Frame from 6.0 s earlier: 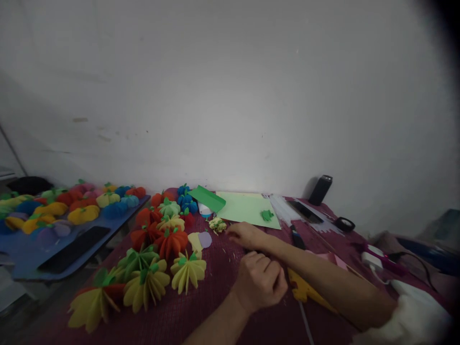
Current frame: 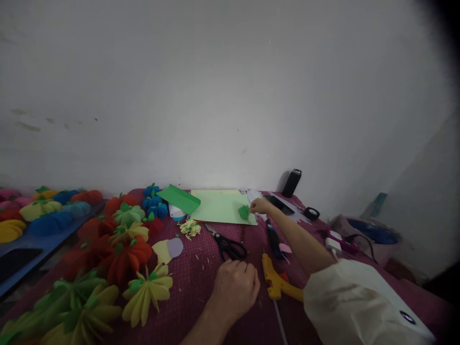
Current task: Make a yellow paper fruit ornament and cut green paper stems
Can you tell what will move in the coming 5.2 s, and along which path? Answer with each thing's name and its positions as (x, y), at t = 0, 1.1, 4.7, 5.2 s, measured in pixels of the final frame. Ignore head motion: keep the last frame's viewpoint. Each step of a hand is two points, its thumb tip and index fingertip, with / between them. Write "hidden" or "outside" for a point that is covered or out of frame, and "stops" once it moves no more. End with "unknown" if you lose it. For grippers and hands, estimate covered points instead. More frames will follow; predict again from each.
bunch of small green paper pieces: (244, 212) (245, 211) (255, 203) (255, 203)

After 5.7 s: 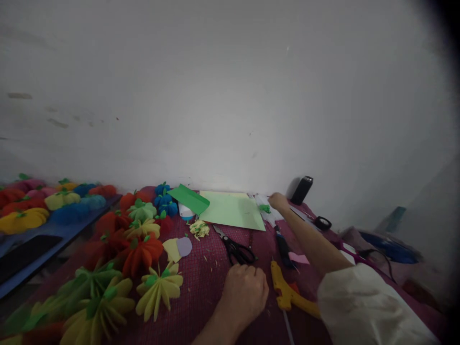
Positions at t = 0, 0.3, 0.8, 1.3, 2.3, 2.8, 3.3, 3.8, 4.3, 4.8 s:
bright green paper sheet: (189, 199) (189, 199) (192, 198) (252, 202) (239, 231) (253, 239) (254, 246) (264, 263) (262, 262) (268, 282)
left hand: (260, 278)/(260, 284) (256, 269)/(256, 277) (256, 268)/(256, 276) (247, 255)/(250, 252) (231, 246)/(228, 241) (242, 249)/(238, 244) (236, 244)/(233, 244) (242, 252)/(241, 253) (240, 251)/(237, 249) (234, 253)/(234, 252)

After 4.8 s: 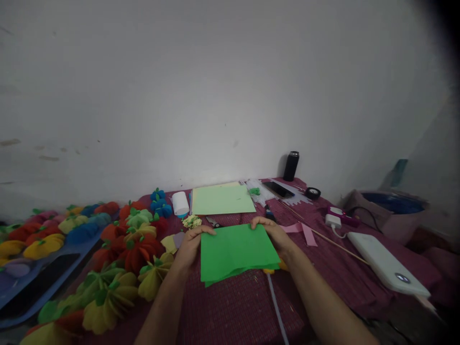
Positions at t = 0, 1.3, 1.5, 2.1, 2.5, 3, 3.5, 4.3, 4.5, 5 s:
bright green paper sheet: (236, 251) (225, 312) (225, 310) (226, 309) (226, 308) (226, 308) (226, 307) (220, 303) (221, 305) (219, 315)
left hand: (211, 235)/(212, 234) (192, 308)/(202, 297) (218, 312)/(224, 287) (234, 319)/(228, 283) (238, 324)/(229, 284) (240, 326)/(231, 284) (243, 325)/(235, 287) (234, 326)/(225, 285) (236, 331)/(219, 286) outside/(200, 307)
right hand: (254, 229)/(253, 229) (244, 280)/(235, 287) (244, 280)/(236, 287) (238, 274)/(232, 270) (238, 270)/(231, 270) (237, 275)/(231, 269) (237, 273)/(231, 272) (224, 326)/(218, 286) (226, 326)/(221, 285) (236, 304)/(232, 274)

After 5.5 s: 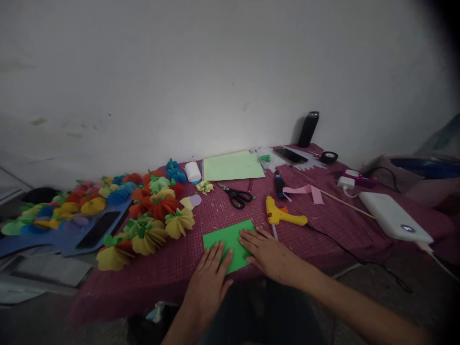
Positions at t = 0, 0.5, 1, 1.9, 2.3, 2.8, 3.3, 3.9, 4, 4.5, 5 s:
left hand: (228, 278)/(233, 253) (215, 280)/(223, 267) (213, 274)/(220, 267) (206, 258)/(209, 258) (218, 272)/(220, 263) (210, 261)/(211, 266) (210, 265)/(212, 261) (223, 274)/(230, 257) (227, 275)/(231, 257) (228, 263)/(234, 262) (216, 262)/(217, 272)
right hand: (246, 260)/(237, 243) (252, 265)/(244, 245) (256, 265)/(246, 249) (250, 245)/(243, 247) (258, 251)/(251, 252) (256, 247)/(258, 251) (254, 250)/(255, 250) (246, 253)/(250, 260) (246, 251)/(250, 258) (244, 256)/(244, 257) (240, 254)/(241, 259)

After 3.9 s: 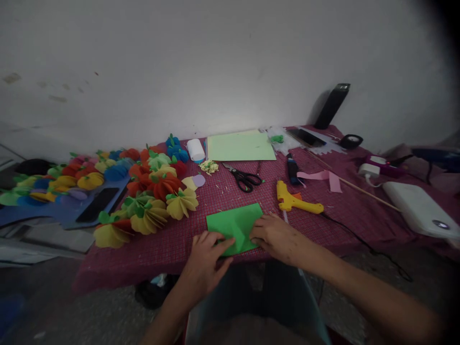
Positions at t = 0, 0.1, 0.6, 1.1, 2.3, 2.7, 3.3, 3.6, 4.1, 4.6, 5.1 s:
left hand: (229, 258)/(237, 242) (233, 259)/(239, 242) (235, 248)/(241, 247) (221, 246)/(222, 255) (214, 252)/(213, 240) (246, 275)/(249, 247) (247, 270)/(246, 245) (248, 265)/(247, 241) (249, 262)/(255, 237) (250, 261)/(251, 243) (247, 268)/(242, 247)
right hand: (254, 239)/(258, 246) (254, 237)/(258, 244) (252, 242)/(252, 243) (248, 239)/(248, 244) (247, 238)/(249, 240) (247, 237)/(248, 240) (267, 232)/(264, 235) (267, 230)/(268, 233) (268, 229)/(269, 227) (272, 252)/(252, 248) (274, 256)/(255, 247)

